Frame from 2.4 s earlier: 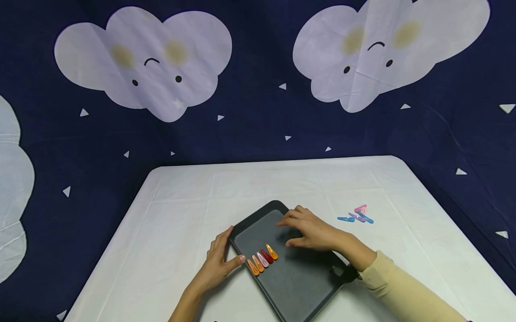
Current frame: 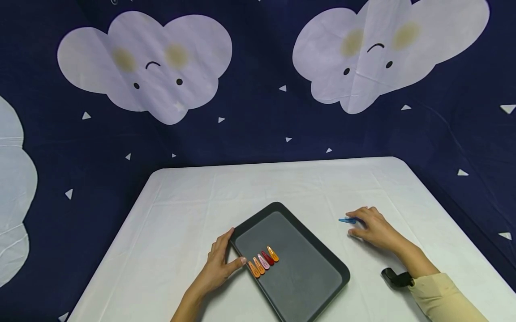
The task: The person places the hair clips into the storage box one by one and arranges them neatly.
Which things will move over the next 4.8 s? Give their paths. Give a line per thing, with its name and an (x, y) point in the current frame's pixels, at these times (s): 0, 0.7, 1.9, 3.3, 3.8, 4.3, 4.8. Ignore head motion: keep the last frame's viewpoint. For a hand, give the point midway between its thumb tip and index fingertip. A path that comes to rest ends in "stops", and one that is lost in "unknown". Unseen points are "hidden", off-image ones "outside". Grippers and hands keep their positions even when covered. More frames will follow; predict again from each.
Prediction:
blue snap hair clip: (347, 220) (346, 220) (346, 219) (329, 211) (312, 214) (297, 222) (285, 233)
right hand: (349, 224) (347, 227) (346, 218) (329, 213) (313, 215) (297, 223) (284, 234)

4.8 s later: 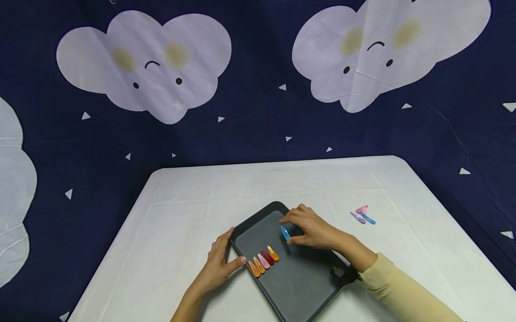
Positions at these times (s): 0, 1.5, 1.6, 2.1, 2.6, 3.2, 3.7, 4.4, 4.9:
blue snap hair clip: (285, 233) (277, 250) stops
right hand: (284, 234) (275, 251) (275, 251) (275, 251) (284, 234) (309, 216) (345, 209) (367, 216) (375, 217)

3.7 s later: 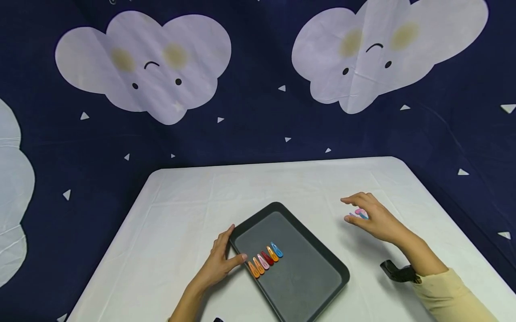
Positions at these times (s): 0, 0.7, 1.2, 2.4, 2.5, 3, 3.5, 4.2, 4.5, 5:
blue snap hair clip: (364, 217) (364, 217) (367, 220) (368, 219) (370, 219) (371, 221) (371, 223) (363, 217) (351, 214) (329, 215)
right hand: (344, 210) (366, 217) (373, 218) (371, 216) (370, 218) (371, 220) (371, 222) (363, 217) (351, 214) (329, 214)

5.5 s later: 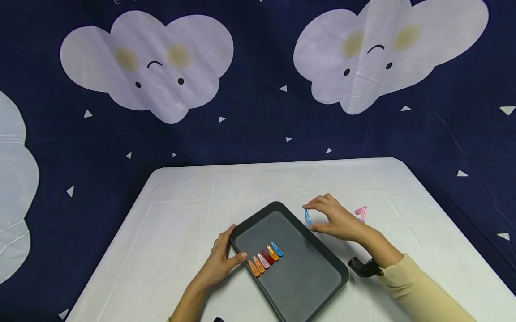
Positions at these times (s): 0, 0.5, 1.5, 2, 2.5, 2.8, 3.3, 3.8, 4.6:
blue snap hair clip: (308, 218) (293, 227) (281, 242) stops
right hand: (307, 219) (292, 227) (280, 242) (279, 246) (279, 247) (279, 247) (279, 246) (281, 241) (307, 221)

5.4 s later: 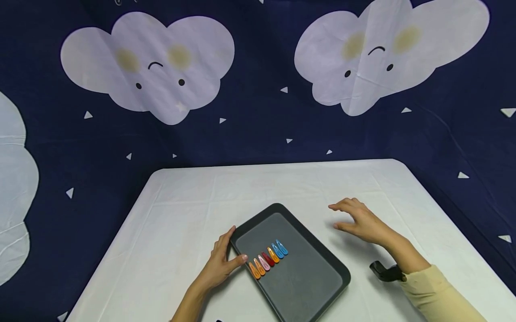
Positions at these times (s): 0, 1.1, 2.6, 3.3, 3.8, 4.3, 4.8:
right hand: (333, 217) (353, 217) (365, 219) (361, 224) (361, 225) (361, 228) (358, 222)

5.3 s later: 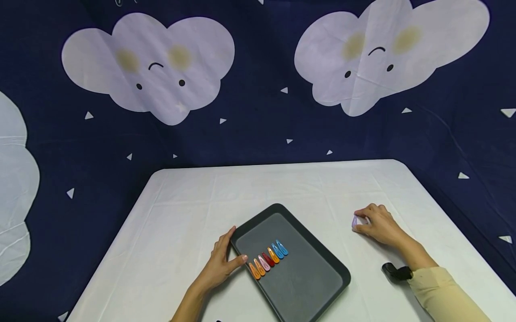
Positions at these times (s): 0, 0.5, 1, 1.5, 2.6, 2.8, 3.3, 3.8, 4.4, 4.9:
lavender snap hair clip: (355, 223) (355, 223) (349, 219) (342, 217) (326, 218) (323, 219) (315, 222) (308, 224) (300, 229) (296, 232)
right hand: (357, 221) (356, 221) (350, 218) (344, 217) (327, 219) (323, 219) (315, 222) (307, 225) (299, 229) (295, 232)

